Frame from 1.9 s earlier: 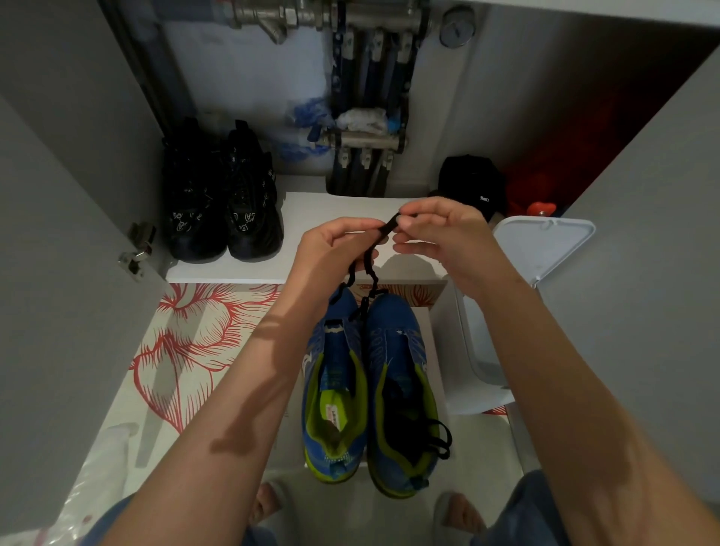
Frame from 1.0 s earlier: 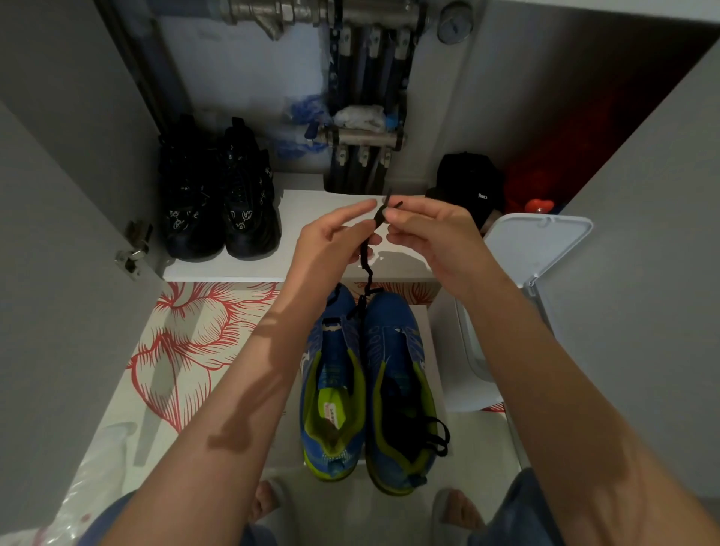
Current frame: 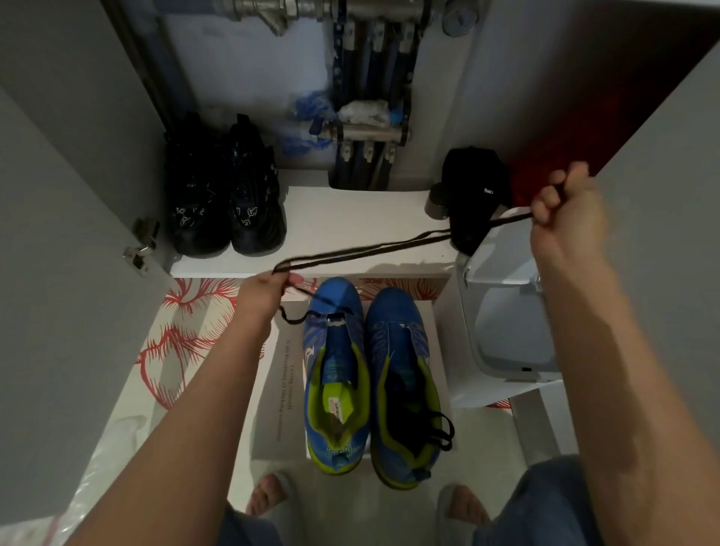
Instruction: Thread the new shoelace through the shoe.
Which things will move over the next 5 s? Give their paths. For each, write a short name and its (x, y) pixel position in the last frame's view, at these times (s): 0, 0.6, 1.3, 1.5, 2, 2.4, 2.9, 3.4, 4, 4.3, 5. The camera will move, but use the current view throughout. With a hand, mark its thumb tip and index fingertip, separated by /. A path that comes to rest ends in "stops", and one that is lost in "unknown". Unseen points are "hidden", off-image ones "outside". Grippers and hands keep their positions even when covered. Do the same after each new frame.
black shoelace: (366, 250) (351, 255) (350, 231) (348, 229) (346, 249) (335, 244) (338, 295) (337, 288) (354, 288) (359, 268) (379, 282)
left hand: (290, 268)/(300, 281) (331, 207)/(342, 224) (308, 191)/(323, 209) (306, 188)/(325, 208) (319, 237)/(319, 244) (282, 235)/(270, 217) (305, 299)/(298, 304) (321, 324)/(307, 314) (320, 328)/(313, 313) (320, 328)/(312, 310) (313, 265)/(317, 282)
right hand: (567, 171)/(567, 173) (362, 243)/(361, 252) (440, 242)/(437, 250) (439, 245)/(437, 248) (438, 219)/(428, 224) (448, 210)/(434, 213) (350, 265)/(340, 265) (341, 294)/(349, 287) (343, 245)/(332, 256) (366, 226)/(357, 221) (365, 203)/(343, 222)

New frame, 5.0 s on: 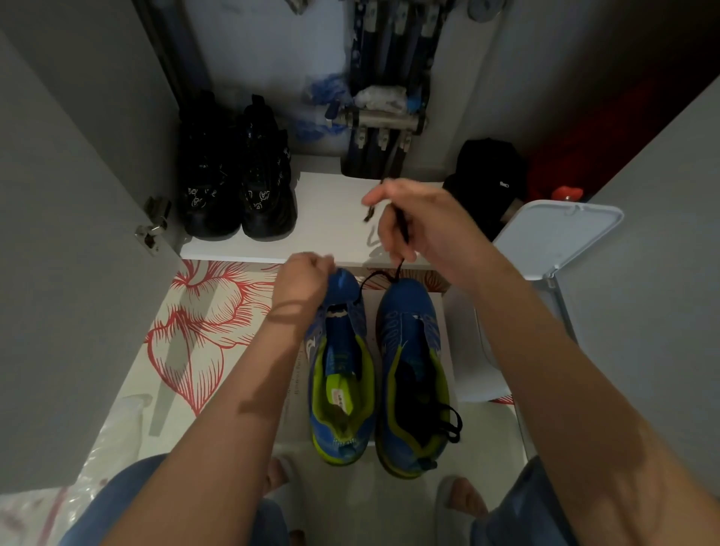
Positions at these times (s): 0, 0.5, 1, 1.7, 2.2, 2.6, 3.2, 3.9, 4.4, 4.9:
black shoelace: (394, 270) (358, 288) (371, 286) (340, 305) (397, 300) (394, 299) (323, 274) (305, 259) (306, 266) (319, 303)
left hand: (326, 251)/(329, 268) (373, 242)/(388, 270) (362, 304)/(348, 318) (330, 320)/(305, 315) (319, 322)/(318, 320) (325, 307)/(318, 314) (295, 256)/(300, 260) (286, 229)/(303, 241) (289, 251)/(288, 234) (291, 222)/(300, 201)
right hand: (386, 187)/(363, 206) (385, 206)/(353, 263) (424, 213)/(408, 222) (335, 291)/(335, 292) (333, 309)/(329, 310) (335, 315)/(333, 293) (319, 294)/(328, 301) (339, 279)/(331, 271) (310, 274)/(308, 276) (289, 388)/(279, 386)

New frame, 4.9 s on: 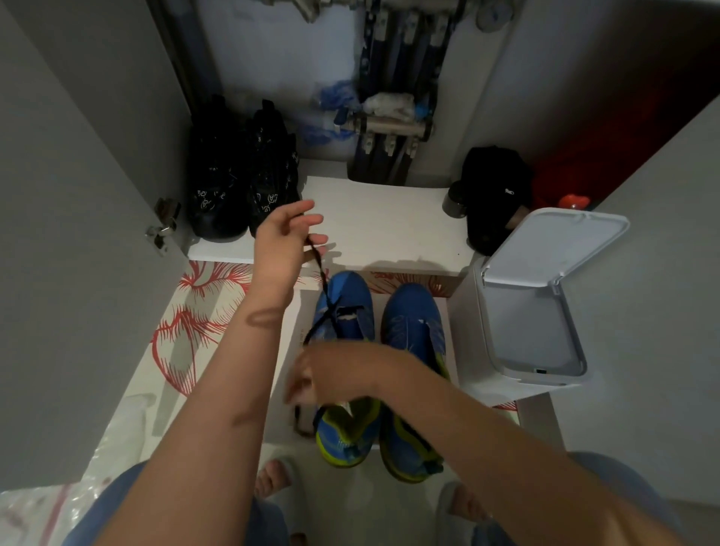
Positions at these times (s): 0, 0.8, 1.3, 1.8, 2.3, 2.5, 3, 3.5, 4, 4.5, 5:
black shoelace: (327, 306) (322, 305) (323, 322) (322, 319) (318, 343) (311, 344) (338, 369) (362, 312) (330, 327) (328, 322) (354, 311)
left hand: (301, 225)/(309, 205) (327, 280)/(335, 277) (338, 241)/(347, 246) (341, 289)/(349, 292) (356, 260)/(360, 281) (334, 261)/(340, 280) (346, 313)/(346, 303) (354, 312)/(351, 300) (314, 267)/(309, 273) (307, 334)/(298, 312) (289, 295)/(284, 296)
right hand: (296, 390)/(286, 388) (389, 226)/(372, 231) (323, 306)/(317, 315) (385, 233)/(365, 243) (331, 277)/(321, 292) (351, 301)/(363, 310) (378, 317)/(378, 326) (373, 319)/(377, 325) (405, 275)/(395, 279) (379, 317)/(381, 314) (471, 221)/(462, 220)

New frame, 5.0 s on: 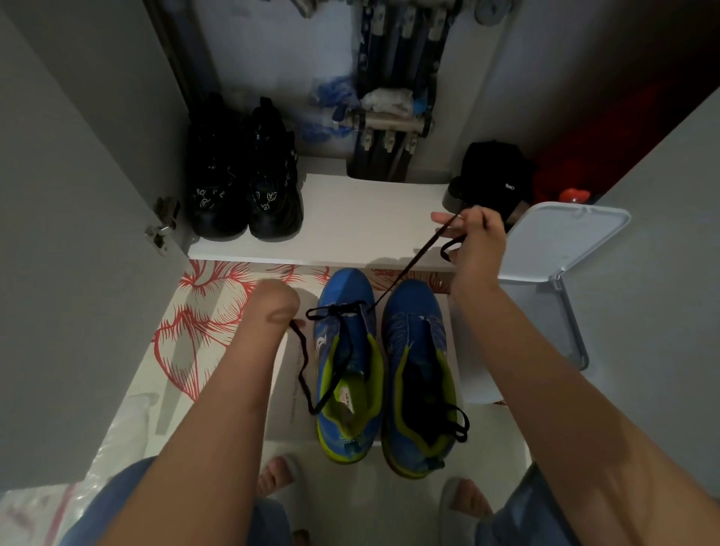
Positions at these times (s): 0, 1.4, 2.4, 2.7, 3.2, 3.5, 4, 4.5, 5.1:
black shoelace: (354, 307) (363, 302) (362, 289) (376, 292) (362, 288) (352, 290) (352, 268) (389, 261) (401, 289)
left hand: (289, 293)/(285, 294) (349, 315)/(326, 310) (340, 296)/(330, 305) (369, 288)/(380, 280) (360, 278)/(364, 293) (344, 279)/(347, 292) (334, 245)/(347, 247) (352, 237)/(362, 236) (345, 279)/(336, 292)
right hand: (471, 216)/(462, 215) (406, 246)/(391, 234) (386, 251)/(383, 256) (394, 248)/(394, 237) (453, 240)/(446, 229) (427, 236)/(412, 232) (397, 280)/(377, 290) (446, 268)/(440, 270) (379, 238)/(375, 234)

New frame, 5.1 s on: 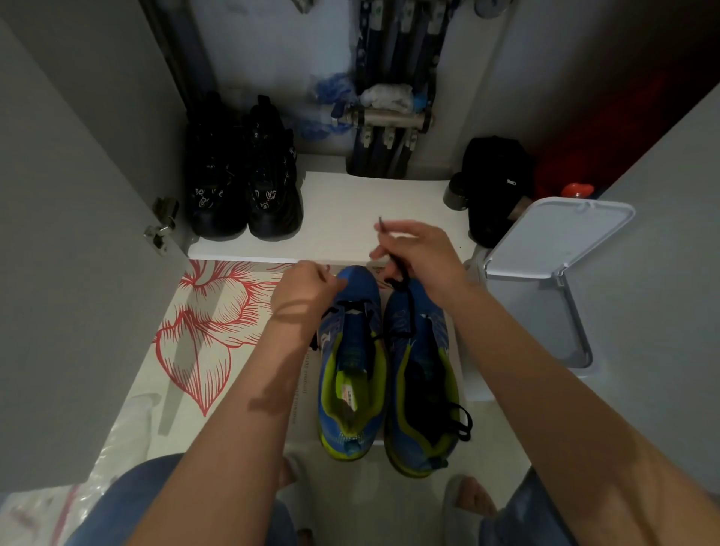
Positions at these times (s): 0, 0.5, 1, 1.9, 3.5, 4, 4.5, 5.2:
black shoelace: (403, 287) (342, 310) (338, 310) (335, 297) (338, 298) (339, 307) (339, 305) (317, 304)
left hand: (345, 278)/(337, 291) (326, 317)/(324, 320) (322, 319)/(320, 319) (320, 288)/(319, 300) (327, 311)/(326, 304) (330, 312)/(324, 324) (327, 305)/(330, 319) (301, 263)/(318, 262)
right hand: (379, 236)/(375, 232) (349, 316)/(347, 317) (345, 312)/(341, 318) (338, 272)/(338, 270) (357, 298)/(351, 292) (340, 310)/(343, 309) (346, 303)/(349, 308) (328, 309)/(325, 313)

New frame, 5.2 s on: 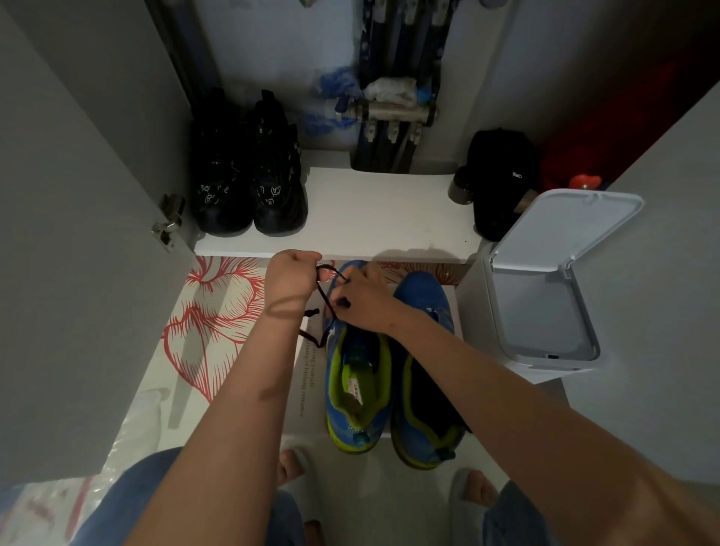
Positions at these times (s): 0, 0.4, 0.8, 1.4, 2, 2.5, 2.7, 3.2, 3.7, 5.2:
black shoelace: (323, 298) (320, 304) (345, 287) (342, 294) (331, 294) (325, 300) (323, 327) (309, 323) (363, 300) (375, 298)
left hand: (307, 258)/(323, 257) (310, 269)/(323, 274) (292, 274)/(285, 268) (327, 201)/(344, 199) (353, 255)/(361, 256) (334, 225)/(346, 236) (324, 238)/(332, 254) (339, 261)/(347, 273) (348, 303)/(351, 312) (296, 284)/(299, 263)
right hand: (334, 303)/(331, 307) (331, 303)/(339, 291) (351, 175)/(350, 194) (348, 313)/(339, 326) (368, 235)/(356, 254) (383, 259)/(379, 274) (377, 304)/(402, 322) (329, 347)/(348, 363) (389, 318)/(395, 329) (449, 208)/(445, 212)

